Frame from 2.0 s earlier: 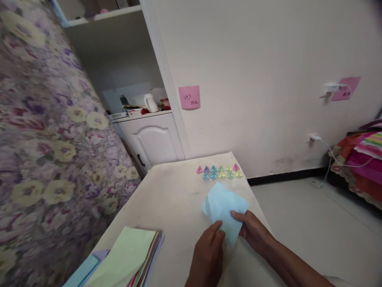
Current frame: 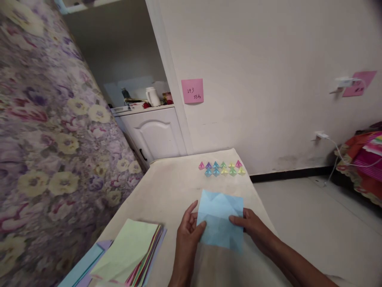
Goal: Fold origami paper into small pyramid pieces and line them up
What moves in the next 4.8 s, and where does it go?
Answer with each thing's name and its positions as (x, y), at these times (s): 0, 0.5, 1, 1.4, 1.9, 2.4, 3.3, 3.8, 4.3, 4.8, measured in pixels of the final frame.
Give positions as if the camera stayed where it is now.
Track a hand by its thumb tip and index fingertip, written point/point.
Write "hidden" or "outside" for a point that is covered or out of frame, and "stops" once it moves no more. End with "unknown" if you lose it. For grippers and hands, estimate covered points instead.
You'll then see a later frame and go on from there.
light blue origami paper: (220, 219) (224, 219) (226, 225) (225, 235) (223, 233) (226, 238) (231, 231) (222, 220) (221, 219) (220, 216)
left hand: (205, 219)/(197, 202) (210, 224)/(209, 217) (207, 224)/(208, 226) (211, 225)/(211, 226) (211, 221)/(206, 213) (216, 224)/(211, 213) (228, 237)/(225, 239) (210, 221)/(208, 231) (203, 217)/(203, 229) (217, 229)/(212, 217)
right hand: (232, 218)/(225, 215) (235, 207)/(232, 199) (235, 210)/(232, 197) (229, 223)/(225, 214) (225, 225)/(231, 231) (222, 226)/(224, 228) (230, 210)/(235, 215) (235, 206)/(237, 211) (234, 209)/(238, 214) (233, 208)/(234, 212)

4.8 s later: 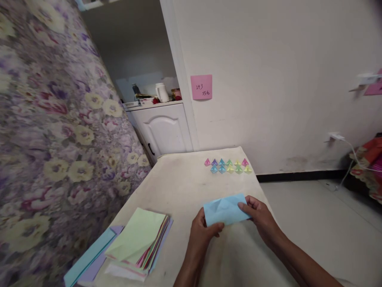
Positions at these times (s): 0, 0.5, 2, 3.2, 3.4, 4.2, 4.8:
light blue origami paper: (226, 210) (226, 215) (218, 209) (211, 211) (211, 211) (214, 212) (220, 204)
left hand: (223, 222)/(218, 211) (217, 215)/(218, 221) (222, 212)/(224, 215) (223, 211)/(220, 213) (224, 210)/(220, 211) (226, 212)/(222, 214) (220, 211)/(223, 223)
right hand: (240, 204)/(240, 208) (234, 215)/(233, 214) (234, 206)/(239, 215) (230, 211)/(235, 215) (231, 209)/(233, 209) (233, 205)/(235, 211) (240, 198)/(238, 203)

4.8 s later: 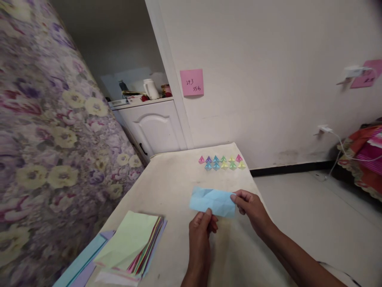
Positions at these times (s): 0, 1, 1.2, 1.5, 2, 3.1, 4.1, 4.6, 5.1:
light blue origami paper: (213, 203) (209, 208) (207, 209) (203, 210) (206, 209) (212, 207) (217, 202) (213, 205) (217, 206)
left hand: (212, 211)/(216, 222) (215, 212)/(215, 223) (214, 212)/(213, 218) (210, 211)/(209, 215) (216, 214)/(219, 221) (221, 214)/(224, 229) (217, 214)/(215, 226) (218, 214)/(220, 223) (219, 215)/(219, 222)
right hand: (232, 196)/(231, 201) (228, 200)/(228, 205) (229, 199)/(226, 198) (231, 210)/(222, 197) (225, 215)/(224, 218) (227, 208)/(227, 199) (225, 210)/(228, 214) (222, 214)/(226, 218) (225, 209)/(230, 214)

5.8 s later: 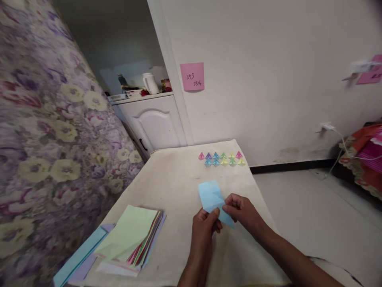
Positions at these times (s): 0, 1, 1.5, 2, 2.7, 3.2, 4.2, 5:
light blue origami paper: (215, 201) (216, 203) (218, 202) (218, 207) (220, 210) (222, 220) (224, 220) (228, 222)
left hand: (218, 208)/(219, 214) (220, 211)/(220, 217) (224, 212)/(224, 216) (215, 206)/(216, 214) (210, 204)/(213, 210) (212, 204)/(215, 207) (220, 211)/(219, 212) (219, 208)/(217, 213)
right hand: (223, 207)/(228, 209) (229, 216)/(224, 218) (224, 208)/(224, 212) (225, 210)/(230, 213) (226, 210)/(233, 215) (227, 219)/(232, 221) (229, 217)/(233, 219) (229, 217)/(233, 218)

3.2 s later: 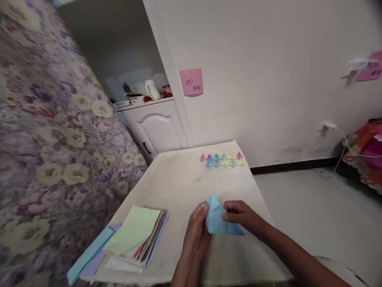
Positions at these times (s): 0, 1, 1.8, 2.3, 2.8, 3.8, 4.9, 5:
light blue origami paper: (218, 218) (221, 219) (225, 221) (227, 217) (227, 214) (226, 220) (229, 217) (231, 216)
left hand: (208, 204)/(212, 206) (217, 210)/(217, 212) (215, 207)/(214, 212) (221, 209)/(223, 216) (230, 218)/(229, 223) (223, 213)/(221, 223) (215, 206)/(217, 206) (224, 212)/(224, 215)
right hand: (223, 217)/(228, 220) (226, 216)/(230, 218) (226, 216)/(230, 216) (227, 212)/(232, 212) (227, 210)/(231, 213) (228, 216)/(233, 218) (231, 215)/(236, 217) (231, 213)/(236, 214)

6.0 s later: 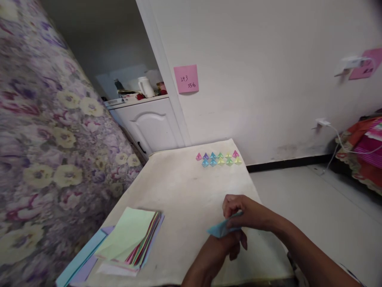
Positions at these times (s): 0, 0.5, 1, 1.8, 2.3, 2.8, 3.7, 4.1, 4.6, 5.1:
light blue origami paper: (223, 228) (215, 218) (214, 223) (219, 228) (220, 221) (218, 221) (217, 228) (218, 229) (218, 230) (215, 220)
left hand: (242, 232)/(245, 241) (224, 216)/(229, 214) (224, 214)/(227, 198) (227, 220)/(229, 203) (224, 223)/(216, 198) (217, 234)/(216, 209) (210, 221)/(216, 214) (211, 224)/(217, 217) (215, 224)/(218, 218) (213, 225)/(215, 211)
right hand: (229, 228)/(230, 225) (231, 211)/(224, 205) (228, 215)/(216, 215) (231, 218)/(225, 222) (229, 220)/(224, 231) (226, 222)/(223, 232) (219, 227)/(212, 234) (222, 228)/(212, 227) stops

